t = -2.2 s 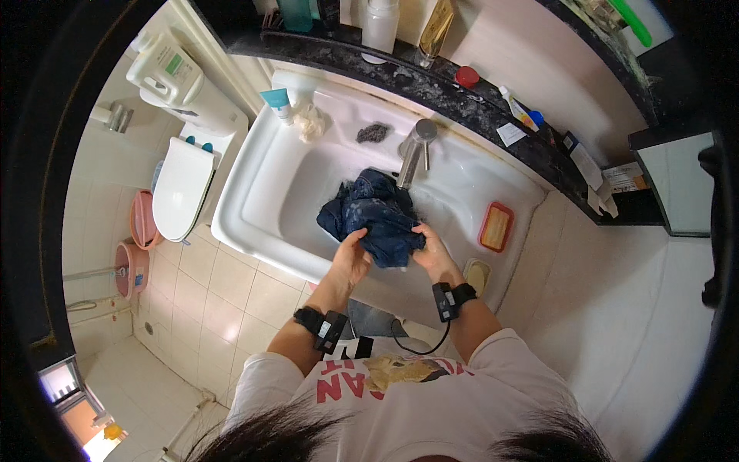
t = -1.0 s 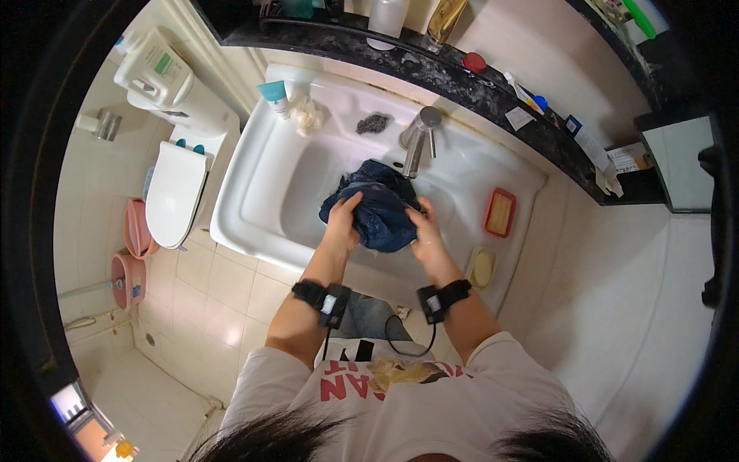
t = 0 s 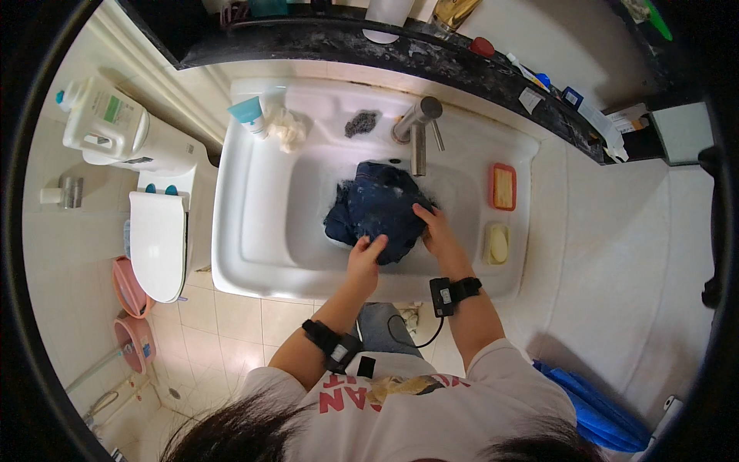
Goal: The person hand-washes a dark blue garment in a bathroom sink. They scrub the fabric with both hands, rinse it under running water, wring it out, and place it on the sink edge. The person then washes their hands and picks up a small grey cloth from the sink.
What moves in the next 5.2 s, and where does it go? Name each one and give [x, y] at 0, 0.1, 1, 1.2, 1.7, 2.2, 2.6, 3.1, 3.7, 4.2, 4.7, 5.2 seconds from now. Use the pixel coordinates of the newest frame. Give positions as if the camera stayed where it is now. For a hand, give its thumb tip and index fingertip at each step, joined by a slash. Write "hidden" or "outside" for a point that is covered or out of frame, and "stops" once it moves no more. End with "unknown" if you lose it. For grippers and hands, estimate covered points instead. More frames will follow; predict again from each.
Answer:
dark blue garment: [379, 210] [382, 212] [373, 201] [384, 205] [381, 197] [386, 200] [381, 205] [380, 203] [377, 201] [364, 211] [362, 207] [367, 205]
left hand: [376, 228]/[382, 232] [363, 221]/[384, 228] [395, 202]/[395, 207] [381, 199]/[380, 201] [378, 207]/[363, 205] [386, 197]/[373, 194] [367, 198]/[357, 194] [371, 204]/[357, 203] [384, 199]/[379, 212] [350, 217]/[343, 195] [371, 207]/[386, 199] [372, 213]/[372, 203]
right hand: [414, 209]/[409, 208] [411, 215]/[411, 211] [401, 199]/[397, 205] [404, 212]/[402, 207] [390, 208]/[400, 202] [403, 193]/[396, 196] [397, 217]/[394, 212] [386, 204]/[395, 193] [392, 195]/[387, 204] [411, 213]/[419, 199] [426, 235]/[431, 224] [408, 222]/[403, 221]

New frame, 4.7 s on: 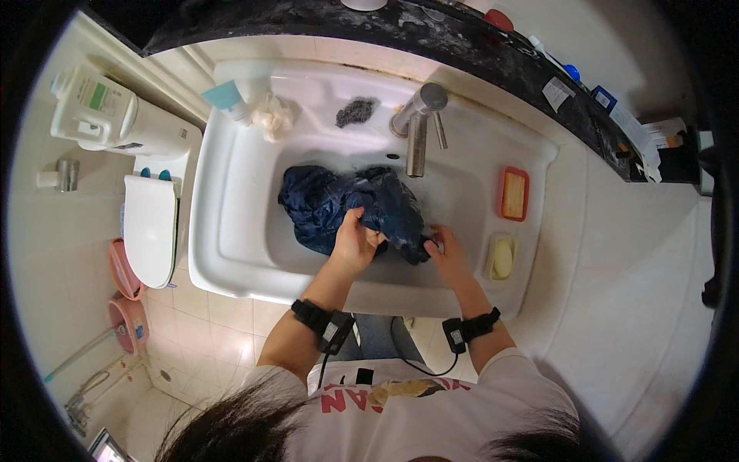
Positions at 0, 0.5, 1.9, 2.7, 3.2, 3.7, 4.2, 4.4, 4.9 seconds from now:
left hand: [362, 207]/[380, 199] [357, 216]/[358, 205] [335, 212]/[349, 204] [413, 197]/[395, 219] [397, 187]/[395, 202] [428, 201]/[407, 207] [411, 197]/[402, 213] [392, 210]/[393, 208] [421, 208]/[402, 210]
right hand: [422, 242]/[429, 229] [401, 227]/[397, 224] [409, 202]/[404, 200] [412, 198]/[400, 201] [430, 194]/[418, 196] [415, 204]/[415, 201] [414, 197]/[411, 198] [432, 206]/[432, 204] [408, 201]/[411, 196]

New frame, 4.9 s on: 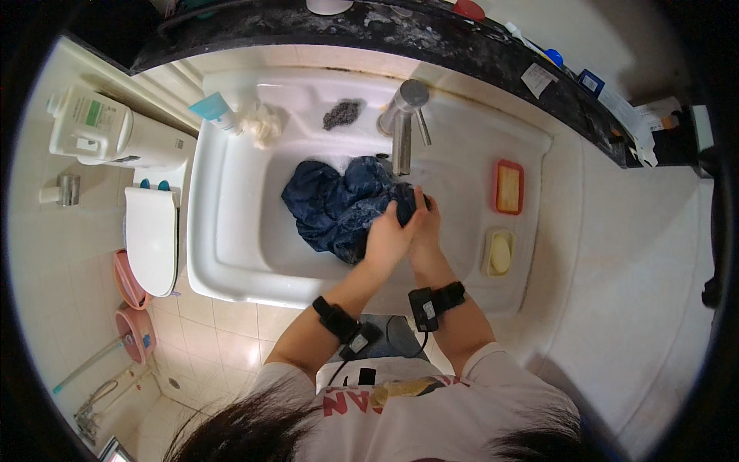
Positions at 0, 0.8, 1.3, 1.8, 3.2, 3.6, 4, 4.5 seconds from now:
left hand: [412, 206]/[394, 209] [354, 191]/[363, 192] [389, 187]/[387, 200] [344, 216]/[373, 217] [395, 207]/[380, 210] [388, 220]/[385, 220] [364, 197]/[360, 203] [383, 197]/[373, 196]
right hand: [398, 199]/[402, 194] [400, 206]/[401, 206] [403, 190]/[396, 200] [418, 213]/[405, 207] [393, 198]/[392, 204] [408, 200]/[407, 202] [383, 222]/[386, 216] [400, 194]/[392, 201]

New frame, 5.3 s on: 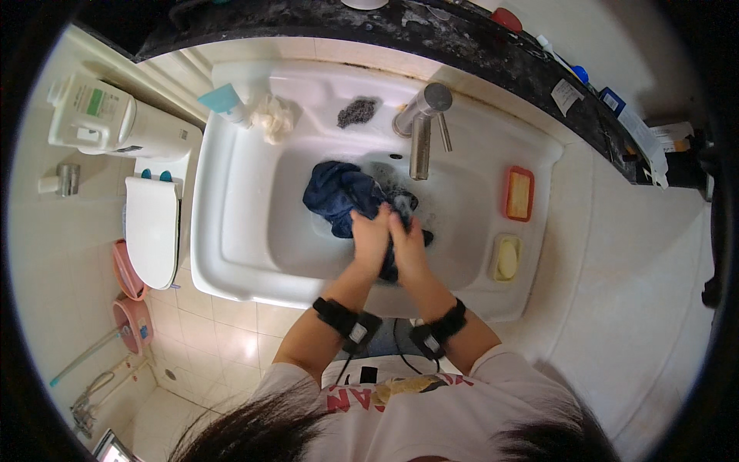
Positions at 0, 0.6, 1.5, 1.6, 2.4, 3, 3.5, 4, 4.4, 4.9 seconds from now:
dark blue garment: [356, 202] [369, 207] [367, 199] [367, 198] [376, 215] [382, 225] [373, 227] [375, 223] stops
left hand: [388, 210]/[365, 212] [360, 208]/[360, 198] [380, 206]/[371, 193] [380, 206]/[370, 193] [361, 229]/[354, 226] [339, 216]/[337, 201] [357, 232]/[348, 206] [386, 209]/[382, 201] [382, 201]/[376, 200] [360, 193]/[366, 190]
right hand: [396, 207]/[407, 209] [397, 223]/[395, 224] [390, 201]/[393, 198] [390, 201]/[394, 198] [421, 222]/[426, 213] [429, 239]/[443, 218] [417, 238]/[421, 218] [402, 198]/[401, 196] [395, 196]/[394, 198] [396, 200]/[400, 198]

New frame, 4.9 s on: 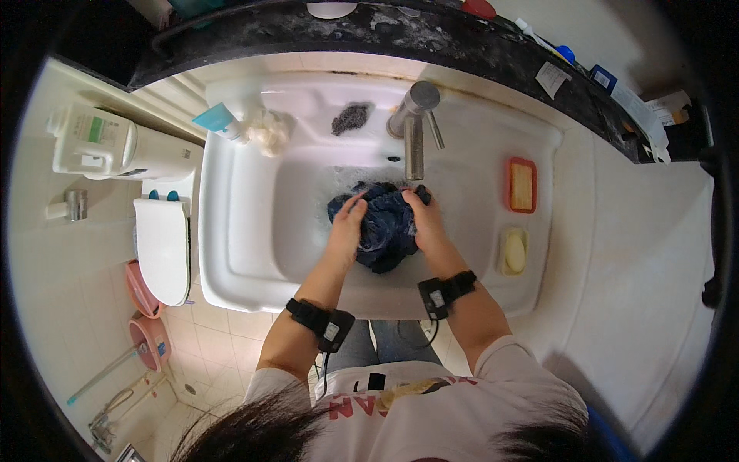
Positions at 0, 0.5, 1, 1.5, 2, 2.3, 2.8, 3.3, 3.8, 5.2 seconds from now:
dark blue garment: [382, 225] [382, 230] [379, 232] [379, 217] [380, 233] [376, 234] [383, 224] [383, 207] [385, 220] [389, 227]
left hand: [361, 199]/[367, 195] [380, 190]/[384, 206] [372, 199]/[376, 202] [341, 196]/[342, 193] [376, 197]/[369, 200] [364, 197]/[361, 203] [307, 205]/[320, 198] [383, 213]/[372, 198] [382, 214]/[376, 202] [370, 224]/[342, 197]
right hand: [397, 203]/[401, 200] [392, 196]/[395, 200] [382, 206]/[392, 203] [421, 207]/[415, 192] [387, 201]/[393, 195] [386, 208]/[403, 204] [450, 213]/[437, 209] [392, 199]/[393, 194] [394, 203]/[390, 205] [421, 210]/[446, 200]

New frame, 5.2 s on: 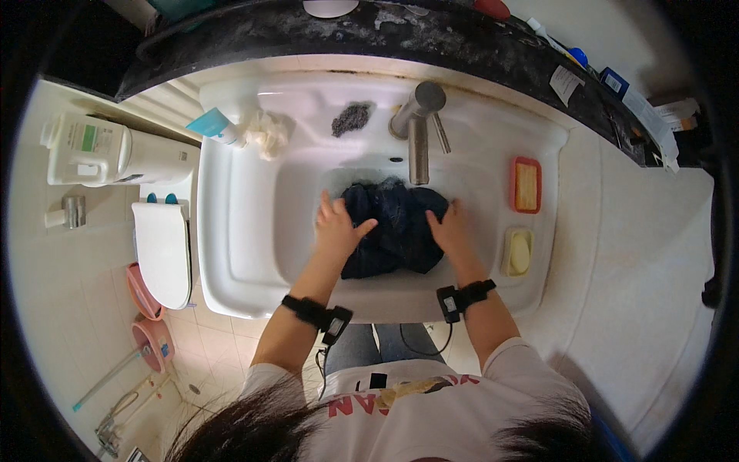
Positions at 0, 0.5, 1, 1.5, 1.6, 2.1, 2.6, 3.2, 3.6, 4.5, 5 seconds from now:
dark blue garment: [391, 229] [383, 230] [388, 227] [382, 226] [382, 230] [383, 219] [382, 224] [385, 224] [380, 219] [384, 210] [378, 205]
left hand: [372, 226]/[343, 198] [378, 214]/[361, 183] [375, 211]/[351, 188] [378, 226]/[371, 201] [377, 214]/[367, 196] [382, 213]/[360, 182] [375, 230]/[373, 203] [379, 223]/[370, 203] [375, 238]/[373, 214] [378, 235]/[381, 214] [387, 182]/[374, 181]
right hand: [424, 210]/[449, 200] [400, 214]/[407, 212] [409, 232]/[424, 205] [391, 226]/[402, 208] [389, 208]/[407, 208] [399, 217]/[409, 207] [394, 233]/[396, 209] [401, 223]/[405, 221] [388, 236]/[395, 212] [388, 235]/[394, 212] [402, 191]/[405, 189]

